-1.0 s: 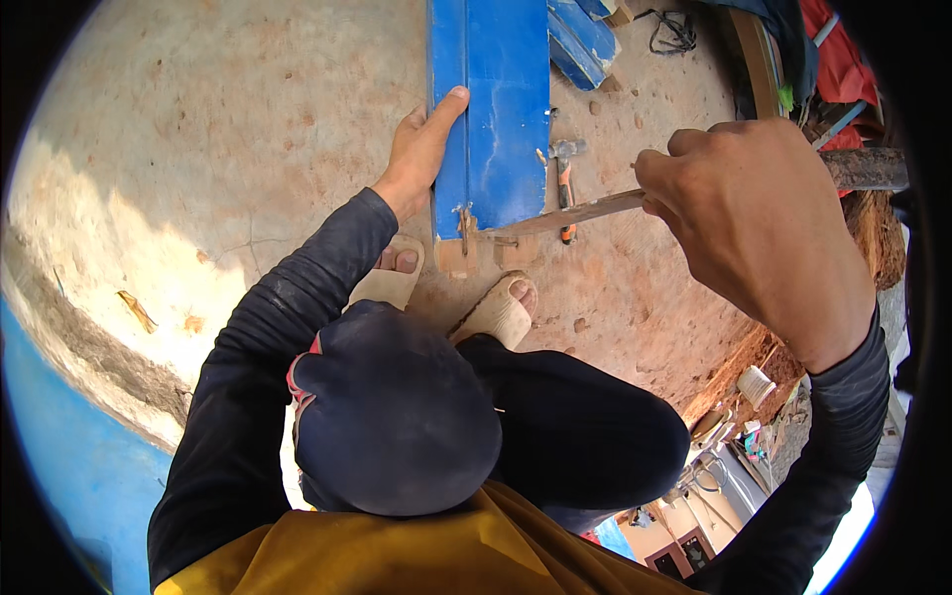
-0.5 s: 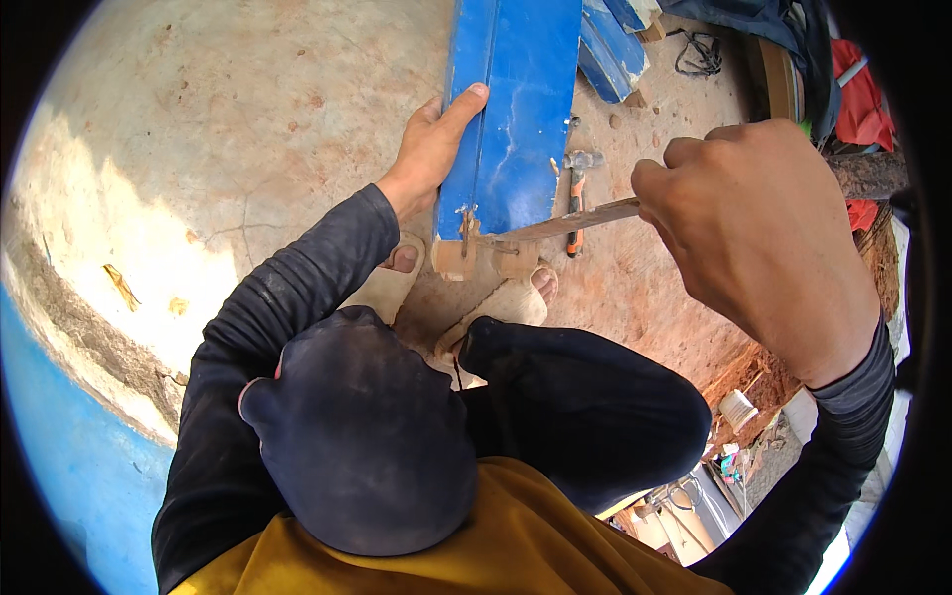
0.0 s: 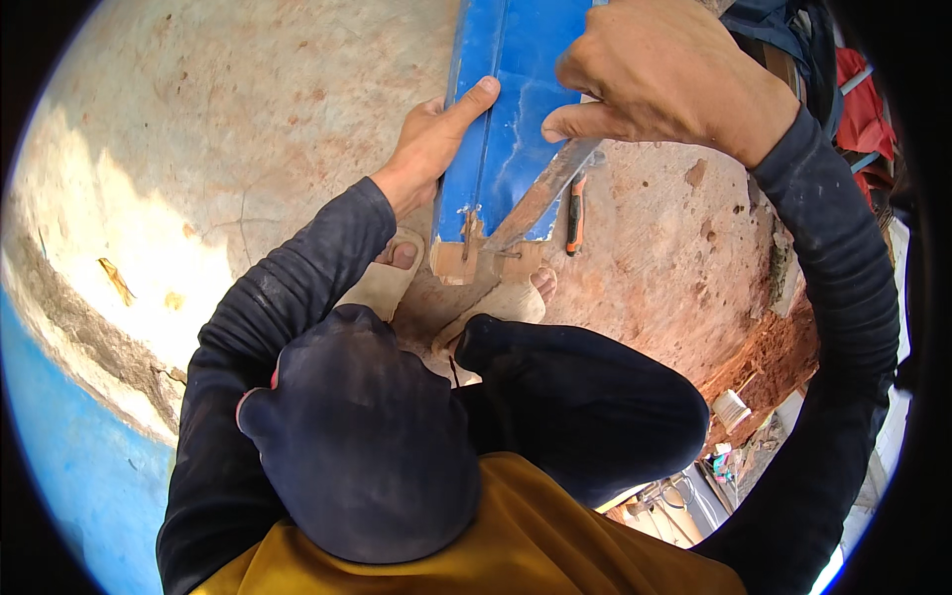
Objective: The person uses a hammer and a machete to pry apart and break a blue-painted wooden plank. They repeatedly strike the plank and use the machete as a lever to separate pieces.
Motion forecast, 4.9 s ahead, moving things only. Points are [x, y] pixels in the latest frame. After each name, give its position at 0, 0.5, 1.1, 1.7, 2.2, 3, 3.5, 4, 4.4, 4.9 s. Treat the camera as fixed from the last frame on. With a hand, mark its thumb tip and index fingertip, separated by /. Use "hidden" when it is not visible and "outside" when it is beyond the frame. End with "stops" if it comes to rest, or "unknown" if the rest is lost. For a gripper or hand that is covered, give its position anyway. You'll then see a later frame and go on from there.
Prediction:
rusty machete: [577, 153] [526, 110] [610, 174] [416, 65] [253, 178] [314, 264] [352, 247] [480, 230] [398, 124] [449, 301]
long blue-painted wooden plank: [513, 107] [490, 123] [501, 106] [524, 44] [505, 88] [497, 87] [494, 63] [503, 31] [498, 38] [505, 25]
left hand: [490, 85]/[489, 111] [464, 83]/[476, 111] [471, 89]/[473, 109] [453, 107]/[471, 107] [460, 101]/[462, 118] [455, 108]/[429, 125] [435, 109]/[435, 129] [452, 108]/[434, 126] stops
right hand: [580, 133]/[627, 90] [490, 82]/[531, 46] [623, 166]/[663, 140] [435, 53]/[399, 95] [304, 191]/[351, 226] [353, 282]/[394, 247] [414, 281]/[446, 244] [494, 274]/[482, 244] [427, 153]/[403, 172] [397, 186]/[434, 296]

